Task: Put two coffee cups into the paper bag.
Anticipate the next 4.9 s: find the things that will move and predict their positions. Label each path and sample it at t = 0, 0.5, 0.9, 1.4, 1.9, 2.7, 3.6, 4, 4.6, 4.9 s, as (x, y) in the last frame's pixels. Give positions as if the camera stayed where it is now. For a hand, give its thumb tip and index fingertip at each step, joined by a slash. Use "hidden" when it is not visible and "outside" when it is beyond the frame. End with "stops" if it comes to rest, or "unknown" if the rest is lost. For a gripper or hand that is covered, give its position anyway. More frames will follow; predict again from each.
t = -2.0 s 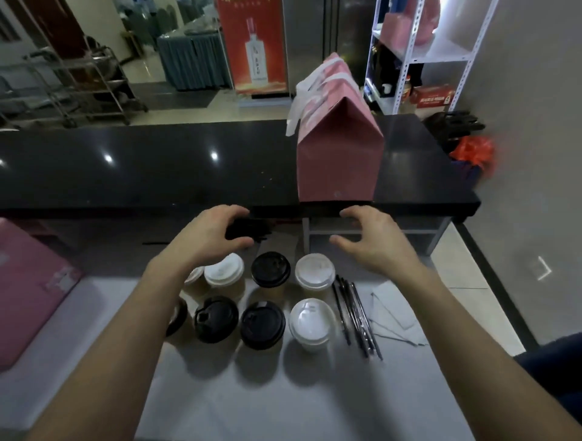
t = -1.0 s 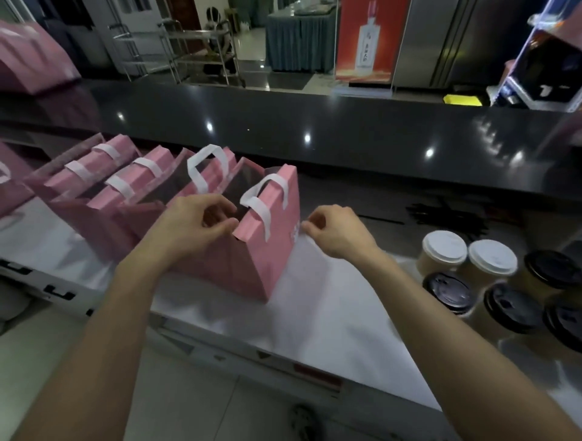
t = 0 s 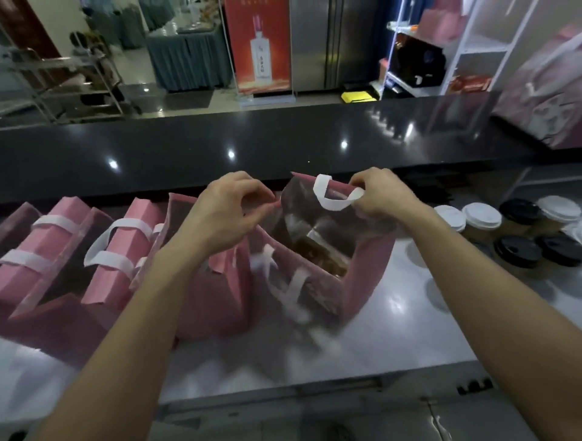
pink cat-print bag with white handles: (326, 253) (374, 242) (362, 245) (377, 241) (392, 229) (390, 222) (409, 233) (409, 233) (396, 231) (395, 228)
paper coffee cup with white lid: (447, 223) (447, 223) (447, 223) (456, 165) (422, 198) (357, 240) (362, 233) stops
paper coffee cup with black lid: (465, 263) (465, 263) (465, 263) (465, 263) (465, 263) (465, 263) (465, 263) (471, 234) (426, 192) (400, 216)
left hand: (273, 205)/(273, 201) (354, 217)/(353, 197) (356, 211)/(352, 192) (374, 210)/(357, 199) (392, 246)/(364, 184) (390, 253)/(358, 184) (440, 192)/(439, 183) (428, 197)/(428, 185) (392, 236)/(371, 174) (401, 242)/(373, 171)
right hand: (361, 205)/(349, 200) (403, 183)/(397, 180) (448, 167)/(438, 160) (447, 165)/(456, 146) (435, 196)/(406, 177) (369, 241)/(338, 222) (488, 212)/(470, 205) (471, 241)/(475, 219) (428, 175)/(415, 171) (411, 230)/(395, 199)

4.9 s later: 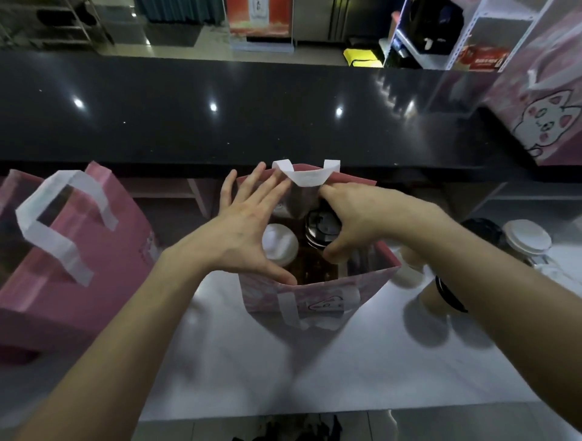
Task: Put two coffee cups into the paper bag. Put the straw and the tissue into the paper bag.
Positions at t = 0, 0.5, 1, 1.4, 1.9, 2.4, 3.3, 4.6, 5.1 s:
pink cat-print bag with white handles: (314, 250) (308, 248) (310, 249) (310, 250) (294, 261) stops
paper coffee cup with black lid: (323, 235) (317, 250) (319, 259) (313, 251) (333, 246) stops
left hand: (300, 281)/(291, 173) (299, 281)/(295, 178) (299, 284)/(295, 180) (304, 276)/(299, 185) (374, 207)/(374, 185) (508, 238)/(497, 221) outside (581, 229)/outside outside
right hand: (328, 259)/(322, 211) (330, 262)/(318, 219) (329, 269)/(320, 227) (323, 254)/(317, 227) (446, 209)/(446, 190) (575, 243)/(564, 241) outside outside/(579, 258) outside

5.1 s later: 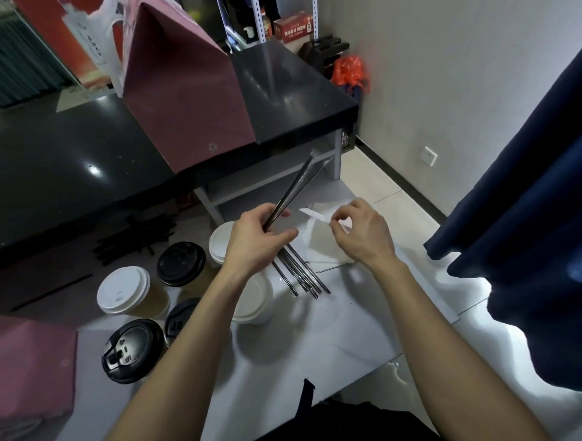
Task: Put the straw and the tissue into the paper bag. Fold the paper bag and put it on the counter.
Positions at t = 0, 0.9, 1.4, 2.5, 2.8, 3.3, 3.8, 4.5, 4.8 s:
pink cat-print bag with white handles: (35, 373) (35, 373) (35, 373) (35, 373) (35, 373) (16, 383) outside outside outside
black wrapped straws: (291, 193) (268, 179) (295, 183) (123, 193) outside outside hidden hidden hidden
white paper tissues: (323, 223) (287, 205) (300, 218) (97, 186) outside outside hidden hidden hidden
left hand: (294, 229)/(289, 217) (268, 207)/(264, 207) (285, 210)/(276, 206) (118, 242)/(126, 233) outside outside outside outside outside
right hand: (334, 222)/(334, 223) (340, 222)/(340, 225) (316, 184)/(305, 202) (119, 188)/(125, 193) outside outside outside outside outside

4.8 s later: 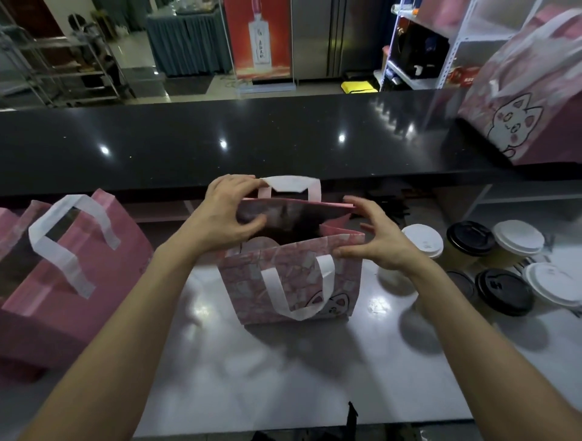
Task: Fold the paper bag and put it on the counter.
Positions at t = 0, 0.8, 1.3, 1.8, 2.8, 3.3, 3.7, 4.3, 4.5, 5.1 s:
pink cat-print bag with white handles: (293, 262) (296, 265) (299, 267) (300, 265) (300, 268) (299, 269) (301, 270) (303, 276) (304, 278) (307, 270)
left hand: (266, 218)/(265, 186) (248, 252)/(238, 184) (246, 234)/(248, 209) (245, 236)/(246, 226) (235, 233)/(242, 227) (281, 208)/(277, 195) (289, 234)/(285, 232) (292, 233)/(284, 219) (264, 238)/(262, 223) (253, 234)/(259, 228)
right hand: (334, 255)/(344, 199) (337, 242)/(338, 216) (339, 236)/(340, 219) (335, 236)/(349, 223) (348, 227)/(352, 226) (300, 206)/(312, 196) (304, 233)/(308, 234) (303, 218)/(308, 211) (339, 226)/(341, 223) (357, 235)/(356, 234)

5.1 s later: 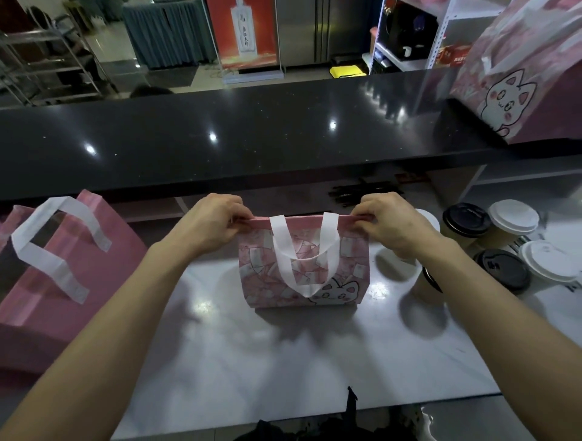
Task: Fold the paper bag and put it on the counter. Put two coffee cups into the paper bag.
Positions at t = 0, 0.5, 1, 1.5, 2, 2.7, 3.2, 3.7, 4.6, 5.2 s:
pink cat-print bag with white handles: (305, 261) (306, 265) (305, 272) (298, 264) (363, 146) (447, 88) (471, 81) (474, 79) (470, 76) (470, 76)
pink cat-print bag with white handles: (56, 280) (56, 280) (56, 280) (56, 280) (56, 280) (56, 280) (56, 280) (56, 280) (56, 280) (79, 290)
left hand: (248, 228)/(253, 221) (253, 229)/(241, 189) (297, 365)/(251, 284) (306, 352)/(264, 268) (343, 261)/(303, 162) (458, 163)/(404, 103) (478, 145)/(427, 91) (468, 145)/(421, 91) (109, 306)/(108, 277) outside
right hand: (353, 223)/(352, 222) (343, 254)/(367, 260) (337, 347)/(354, 257) (321, 337)/(336, 258) (386, 258)/(429, 153) (482, 159)/(504, 103) (478, 214)/(471, 188) (472, 214)/(464, 188) (188, 294)/(197, 257) (51, 290)/(61, 285)

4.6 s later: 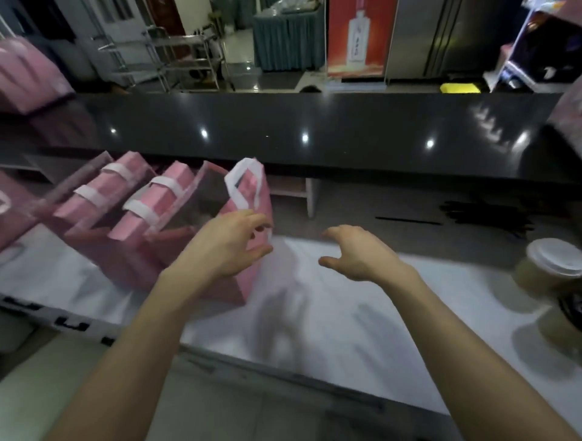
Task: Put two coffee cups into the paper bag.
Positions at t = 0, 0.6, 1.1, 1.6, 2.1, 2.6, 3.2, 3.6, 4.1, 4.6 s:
pink cat-print bag with white handles: (214, 232) (242, 233) (346, 256) (429, 264) (433, 268) (452, 267) (482, 257) (485, 256) (499, 262) (499, 262)
paper coffee cup with white lid: (548, 266) (548, 266) (548, 266) (548, 266) (544, 255) outside (454, 255) (431, 256) (475, 252) (475, 252)
paper coffee cup with black lid: (566, 326) (566, 326) (566, 326) (566, 326) (566, 326) (566, 326) (566, 326) (566, 326) (566, 326) outside
left hand: (272, 247)/(272, 225) (157, 228)/(163, 221) (259, 211)/(263, 206) (433, 237)/(422, 208) (448, 232)/(433, 203) (472, 264)/(440, 207) (477, 276)/(444, 194) (480, 271)/(448, 197) (528, 237)/(523, 218) (486, 235)/(487, 211)
right hand: (319, 258)/(326, 231) (235, 225)/(241, 223) (396, 205)/(387, 204) (518, 200)/(497, 194) (555, 270)/(542, 225) outside (457, 266)/(444, 242) (440, 278)/(421, 239) outside outside

